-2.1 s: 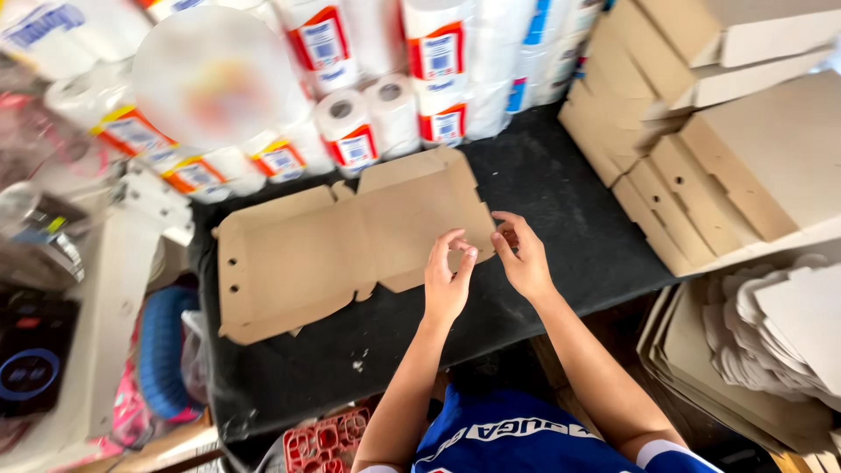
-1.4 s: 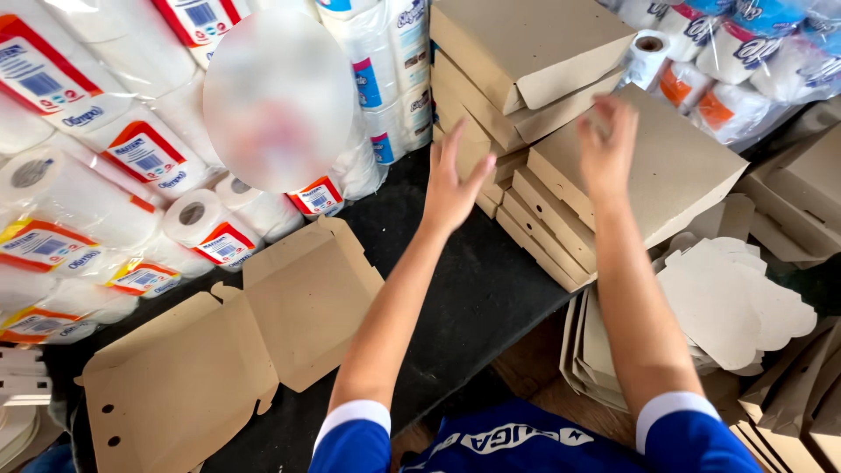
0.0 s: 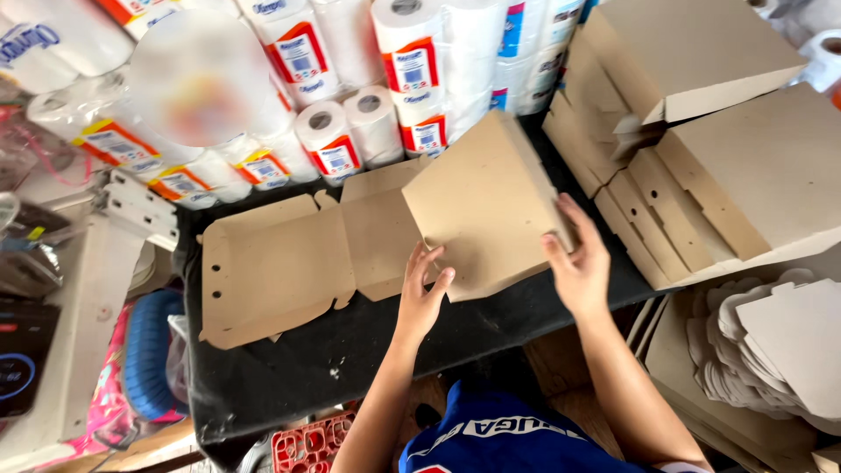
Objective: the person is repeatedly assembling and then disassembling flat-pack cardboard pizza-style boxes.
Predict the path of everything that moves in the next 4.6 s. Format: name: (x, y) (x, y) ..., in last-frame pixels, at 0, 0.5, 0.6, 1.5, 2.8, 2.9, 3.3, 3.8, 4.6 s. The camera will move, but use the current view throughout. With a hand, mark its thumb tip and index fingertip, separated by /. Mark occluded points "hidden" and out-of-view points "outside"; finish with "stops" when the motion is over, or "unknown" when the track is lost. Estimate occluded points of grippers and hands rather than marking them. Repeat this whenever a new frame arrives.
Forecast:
brown cardboard pizza box: (489, 204) (403, 250) (403, 249) (406, 254) (434, 258) (422, 260) (382, 265) (381, 263) (351, 247)
left hand: (455, 272)/(444, 249) (427, 291)/(398, 243) (424, 293)/(395, 245) (433, 306)/(401, 257) (343, 307)/(314, 287) (330, 311)/(308, 297) (345, 318)/(328, 293) (360, 312)/(358, 292) (477, 295)/(466, 283)
right hand: (550, 231)/(565, 202) (420, 315)/(424, 256) (424, 310)/(425, 255) (427, 253)/(410, 233) (558, 250)/(547, 225) (557, 244)/(556, 231) (508, 258)/(507, 232) (451, 308)/(448, 272) (486, 270)/(452, 265)

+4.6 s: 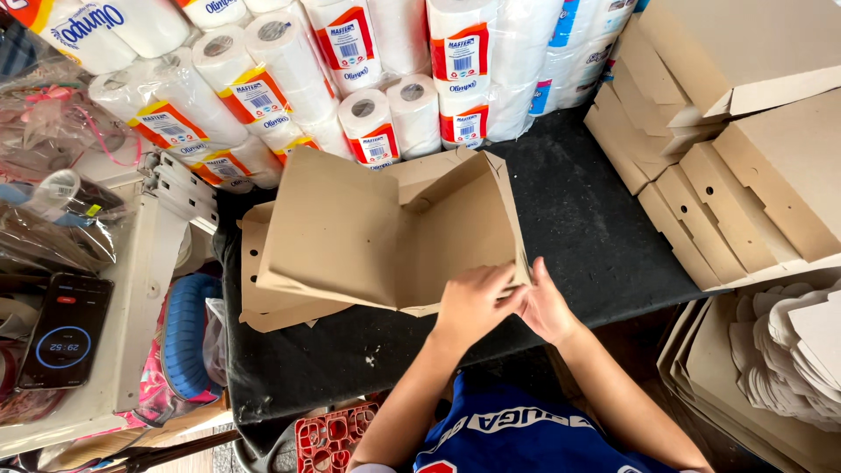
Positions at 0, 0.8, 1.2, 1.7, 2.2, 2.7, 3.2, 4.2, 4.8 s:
brown cardboard pizza box: (397, 234) (460, 220) (477, 212) (469, 251) (459, 261) (460, 264) (464, 263) (470, 257) (469, 256)
left hand: (527, 286)/(515, 273) (524, 293)/(510, 290) (485, 287)/(483, 291) (447, 312)/(447, 311) (432, 323)/(432, 325) (431, 319)/(425, 324) (430, 315)/(425, 314) (442, 309)/(427, 303) (442, 312)/(434, 313)
right hand: (532, 262)/(494, 257) (534, 258)/(498, 253) (532, 258)/(547, 231) (474, 310)/(468, 297) (440, 316)/(447, 311) (433, 322)/(439, 314) (425, 316)/(431, 305) (432, 330)/(439, 314) (434, 316)/(442, 299)

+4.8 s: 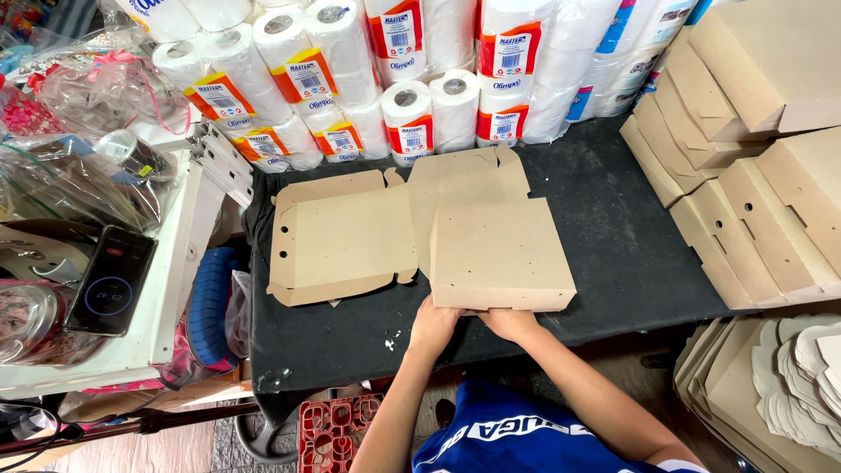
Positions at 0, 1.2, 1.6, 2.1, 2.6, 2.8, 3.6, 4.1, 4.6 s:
brown cardboard pizza box: (499, 256) (504, 254) (503, 233) (508, 222) (511, 220) (508, 211) (508, 199) stops
left hand: (468, 309)/(459, 310) (451, 313)/(452, 313) (453, 324)/(457, 325) (455, 344)/(450, 331) (478, 307)/(473, 308) (473, 291)/(468, 292) (508, 265)/(500, 263) (543, 269)/(538, 265) (545, 265)/(541, 263)
right hand: (461, 311)/(468, 296) (549, 245)/(527, 264) (552, 187)/(555, 157) (563, 157)/(554, 149) (563, 188)/(553, 181) (563, 223)/(552, 217) (578, 261)/(573, 256) (582, 266)/(576, 259) (582, 260)/(583, 257)

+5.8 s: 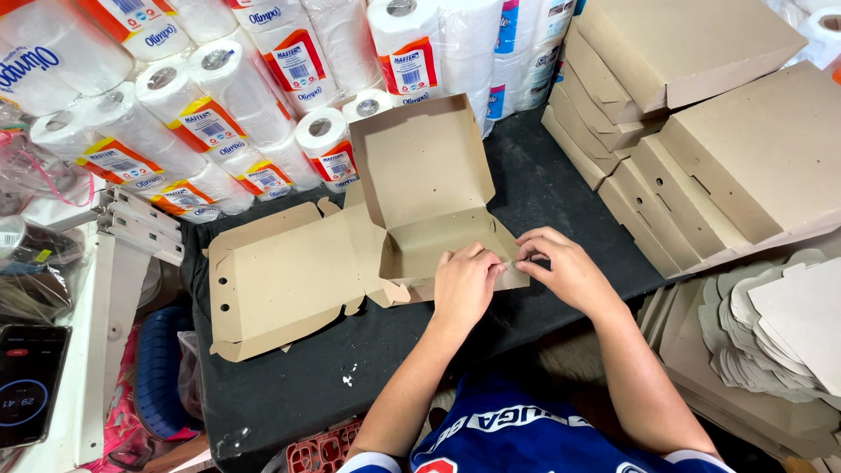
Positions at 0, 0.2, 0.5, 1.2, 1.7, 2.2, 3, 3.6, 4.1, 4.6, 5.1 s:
brown cardboard pizza box: (435, 210) (434, 209) (431, 208) (433, 208) (434, 212) (431, 211) (432, 209) (431, 210) (437, 212) (441, 237) (405, 265)
left hand: (500, 271)/(498, 271) (498, 264)/(492, 267) (499, 266)/(493, 268) (501, 268)/(495, 269) (498, 273)/(490, 276) (500, 273)/(491, 273) (498, 277)/(491, 277) (501, 278)/(498, 282) (497, 278)/(496, 282) (462, 337)/(456, 340) (399, 359)/(393, 357)
right hand: (518, 268)/(522, 264) (520, 266)/(518, 261) (515, 271)/(518, 266) (512, 273)/(516, 273) (509, 280)/(512, 280) (509, 285)/(512, 282) (512, 285)/(511, 281) (518, 282)/(515, 278) (537, 267)/(536, 262) (534, 257)/(528, 255) (487, 274)/(486, 271)

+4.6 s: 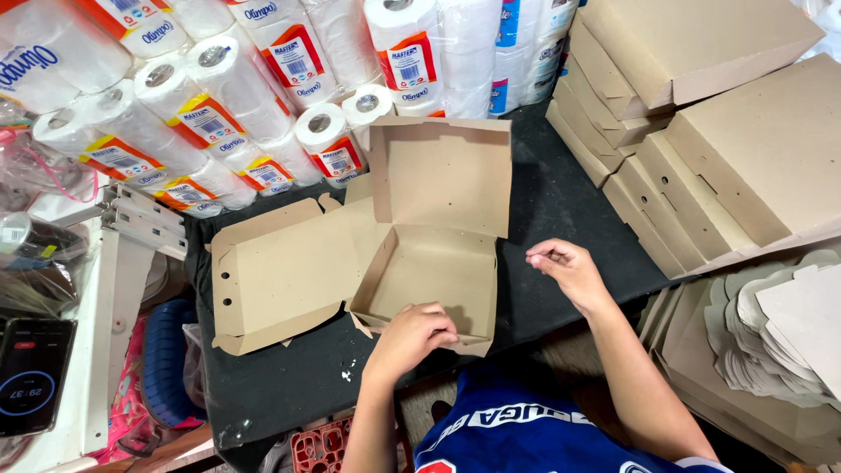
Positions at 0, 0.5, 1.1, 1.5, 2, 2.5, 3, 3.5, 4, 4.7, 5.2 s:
brown cardboard pizza box: (438, 234) (404, 261) (383, 275) (402, 250) (419, 235) (405, 234) (411, 235) (411, 234) (408, 232) (405, 238) (406, 249)
left hand: (458, 335)/(451, 338) (397, 354)/(391, 352) (436, 327)/(417, 301) (456, 307)/(443, 270) (428, 314)/(437, 314) (401, 304)/(418, 303) (406, 306)/(419, 299) (432, 300)/(434, 304) (438, 296)/(436, 299) (439, 298)/(431, 302) (445, 302)/(440, 301)
right hand: (533, 255)/(527, 252) (486, 271)/(485, 268) (460, 301)/(467, 268) (452, 285)/(465, 251) (465, 274)/(482, 246) (451, 293)/(445, 289) (450, 293)/(449, 290) (451, 292)/(453, 288) (447, 296)/(448, 294) (450, 297)/(450, 292) (450, 305)/(453, 305)

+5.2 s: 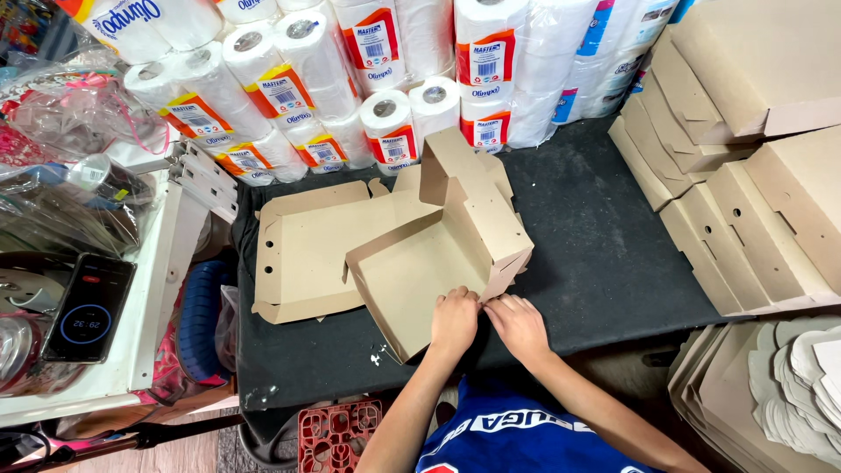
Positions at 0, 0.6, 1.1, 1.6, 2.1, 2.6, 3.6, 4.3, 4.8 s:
brown cardboard pizza box: (447, 246) (452, 244) (451, 243) (458, 242) (475, 238) (483, 235) (481, 257) (486, 240) (481, 234)
left hand: (478, 304)/(473, 302) (485, 307)/(481, 304) (481, 298)/(475, 303) (489, 303)/(482, 307) (448, 287)/(441, 284) (400, 305)/(403, 304) (511, 326)/(519, 311) (514, 280)/(526, 263) (523, 298)/(524, 287)
right hand: (485, 307)/(487, 308) (493, 302)/(495, 302) (497, 298)/(501, 302) (503, 301)/(508, 279) (522, 283)/(530, 264) (541, 256)/(549, 237) (540, 301)/(552, 276) (571, 280)/(569, 260) (556, 282)/(574, 244)

